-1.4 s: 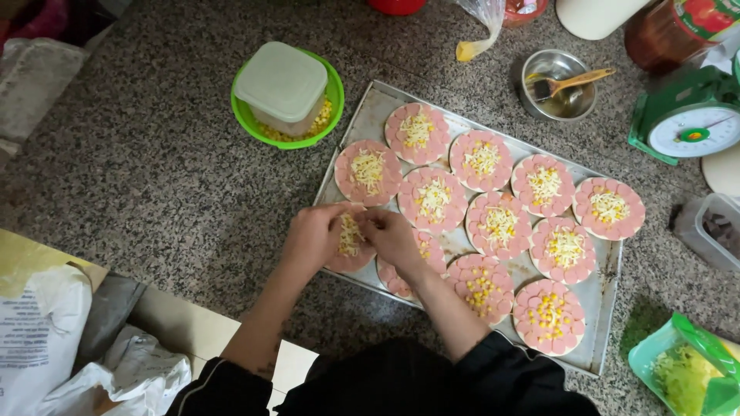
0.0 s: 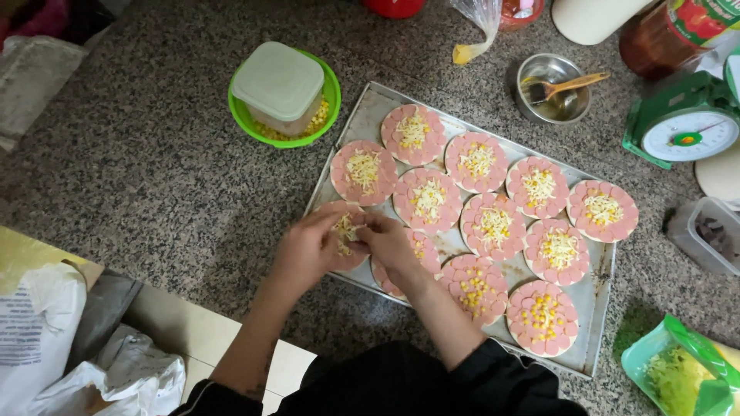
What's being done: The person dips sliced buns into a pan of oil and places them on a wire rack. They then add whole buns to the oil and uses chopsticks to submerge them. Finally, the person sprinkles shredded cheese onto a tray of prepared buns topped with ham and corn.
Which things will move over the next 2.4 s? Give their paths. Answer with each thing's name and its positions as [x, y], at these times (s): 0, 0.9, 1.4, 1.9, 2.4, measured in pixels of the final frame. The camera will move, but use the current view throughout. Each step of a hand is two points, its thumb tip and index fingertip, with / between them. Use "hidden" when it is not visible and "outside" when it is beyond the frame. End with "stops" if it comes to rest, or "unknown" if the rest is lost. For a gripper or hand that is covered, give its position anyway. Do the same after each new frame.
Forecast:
left hand: [333, 230]/[343, 216] [334, 224]/[341, 223] [339, 222]/[346, 216] [342, 229]/[345, 227] [345, 240]/[345, 224]
right hand: [357, 228]/[353, 220] [357, 230]/[356, 225] [354, 227]/[353, 223] [354, 230]/[353, 227] [372, 221]/[367, 217]

